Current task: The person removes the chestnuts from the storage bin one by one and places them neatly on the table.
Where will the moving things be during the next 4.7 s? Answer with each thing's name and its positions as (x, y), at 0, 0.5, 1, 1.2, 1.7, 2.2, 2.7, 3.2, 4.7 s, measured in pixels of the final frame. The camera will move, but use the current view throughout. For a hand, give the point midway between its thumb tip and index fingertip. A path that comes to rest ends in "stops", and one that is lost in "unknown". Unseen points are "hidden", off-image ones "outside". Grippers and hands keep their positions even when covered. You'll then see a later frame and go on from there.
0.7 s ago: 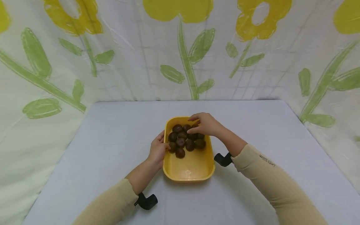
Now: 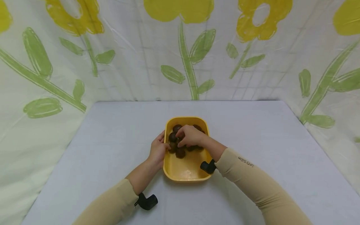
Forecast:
brown chestnut: (180, 142) (179, 142) (179, 141) (179, 139) (185, 131) (196, 122) (212, 116) (217, 120) (213, 127)
right hand: (174, 142) (174, 145) (175, 144) (174, 143) (179, 135) (191, 123) (208, 116) (214, 119) (211, 126)

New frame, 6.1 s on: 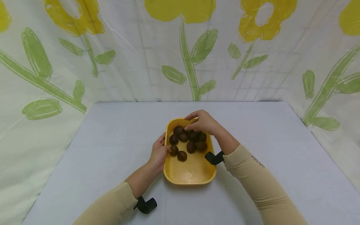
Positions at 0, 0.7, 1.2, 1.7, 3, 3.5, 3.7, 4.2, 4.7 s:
brown chestnut: (174, 151) (174, 151) (174, 151) (174, 147) (179, 138) (194, 130) (204, 126) (223, 126) (235, 128)
right hand: (183, 124) (171, 138) (171, 144) (168, 148) (174, 142) (190, 131) (200, 128) (218, 126) (230, 128)

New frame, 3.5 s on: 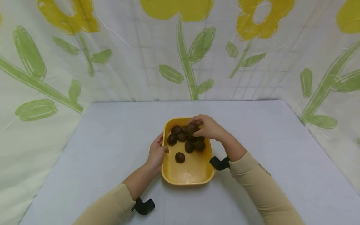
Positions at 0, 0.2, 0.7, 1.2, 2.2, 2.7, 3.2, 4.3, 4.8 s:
brown chestnut: (192, 129) (202, 126) (221, 126) (233, 127) (230, 127) stops
right hand: (188, 130) (198, 128) (216, 126) (228, 127) (227, 128) (228, 128) (228, 128) (220, 119) (194, 117)

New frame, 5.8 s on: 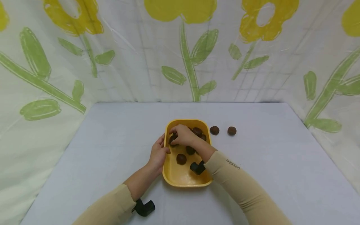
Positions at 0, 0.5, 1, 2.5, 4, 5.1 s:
brown chestnut: (173, 140) (173, 140) (173, 135) (209, 120) (250, 131) (249, 131)
right hand: (167, 138) (167, 141) (167, 138) (206, 120) (248, 130) (248, 131)

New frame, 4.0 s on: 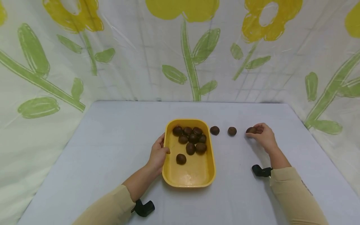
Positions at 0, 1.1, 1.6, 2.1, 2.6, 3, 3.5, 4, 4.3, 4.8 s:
brown chestnut: (181, 159) (181, 159) (181, 159) (181, 159) (181, 159) (181, 159) (181, 159) (181, 159) (180, 157) (180, 146)
right hand: (249, 131) (248, 132) (249, 130) (226, 125) (197, 126) (177, 136) (172, 150) (173, 158) (175, 161) (175, 152)

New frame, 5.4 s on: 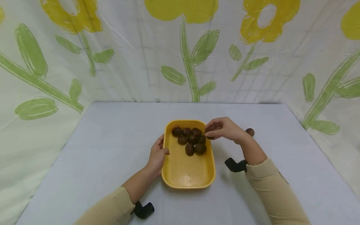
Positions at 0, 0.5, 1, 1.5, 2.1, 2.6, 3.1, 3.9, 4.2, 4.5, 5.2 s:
brown chestnut: (210, 134) (240, 130) (262, 129) (267, 132) (267, 135) stops
right hand: (204, 132) (234, 126) (258, 125) (264, 130) (265, 132) (264, 133) (265, 128) (230, 117) (213, 117) (198, 119) (185, 118)

